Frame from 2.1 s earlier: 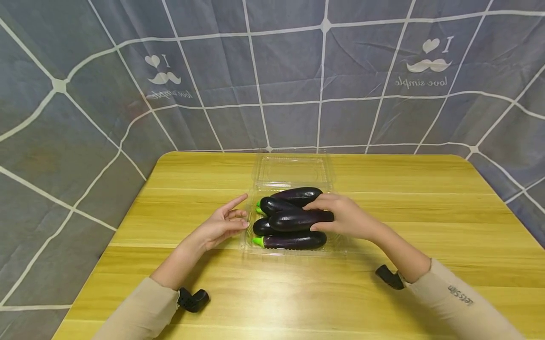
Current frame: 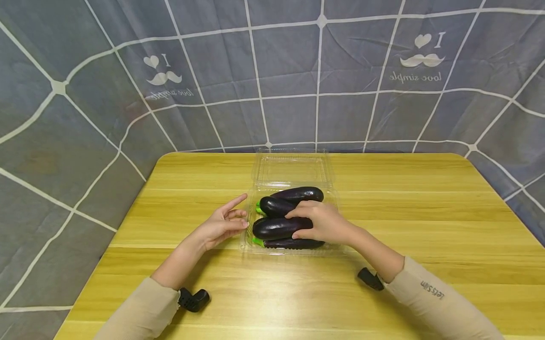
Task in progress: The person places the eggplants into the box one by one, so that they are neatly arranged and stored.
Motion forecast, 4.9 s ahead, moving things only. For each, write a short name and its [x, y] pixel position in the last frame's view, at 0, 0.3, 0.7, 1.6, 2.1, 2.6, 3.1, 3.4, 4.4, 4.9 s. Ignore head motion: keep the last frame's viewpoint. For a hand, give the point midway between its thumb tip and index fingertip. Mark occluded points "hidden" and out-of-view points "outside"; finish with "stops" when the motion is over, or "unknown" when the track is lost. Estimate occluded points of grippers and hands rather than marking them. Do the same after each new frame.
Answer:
clear plastic clamshell box lid: [291, 169] [291, 169] [291, 169] [291, 169] [291, 169] [291, 169] [291, 169] [291, 169] [292, 168] [292, 157]
right hand: [287, 229] [287, 230] [287, 232] [296, 225] [311, 212] [326, 199] [335, 183] stops

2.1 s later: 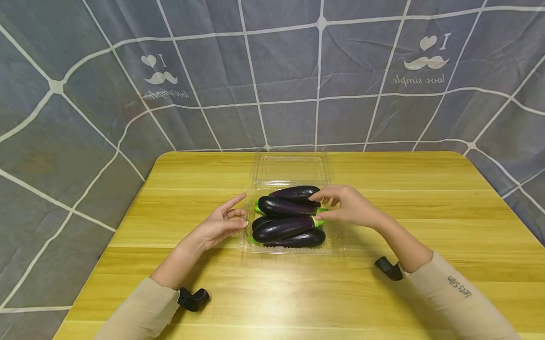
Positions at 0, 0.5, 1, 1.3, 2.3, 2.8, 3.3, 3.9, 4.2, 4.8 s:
clear plastic clamshell box lid: [290, 168] [290, 168] [290, 168] [290, 168] [291, 167] [291, 156] [293, 150] stops
right hand: [310, 210] [325, 197] [334, 182] [334, 179] [330, 181] stops

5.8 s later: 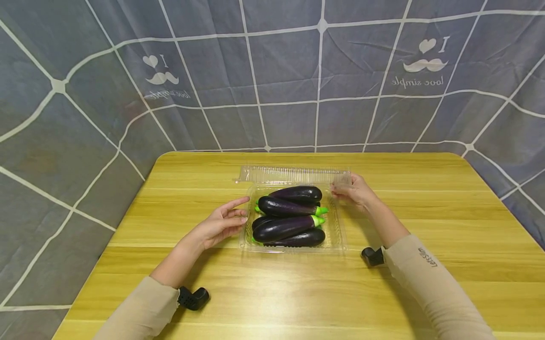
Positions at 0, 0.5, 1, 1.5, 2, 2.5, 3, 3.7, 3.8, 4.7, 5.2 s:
clear plastic clamshell box lid: [294, 176] [292, 192] [291, 199] [291, 201] [292, 203] [291, 210] stops
left hand: [244, 209] [236, 196] [240, 202] [240, 202] [239, 204] [239, 205] [240, 204] [240, 213] [240, 214] [240, 222] [240, 221]
right hand: [331, 186] [332, 189] [333, 191] [333, 190] [333, 189] [336, 191] [338, 202] [341, 222] [340, 223] stops

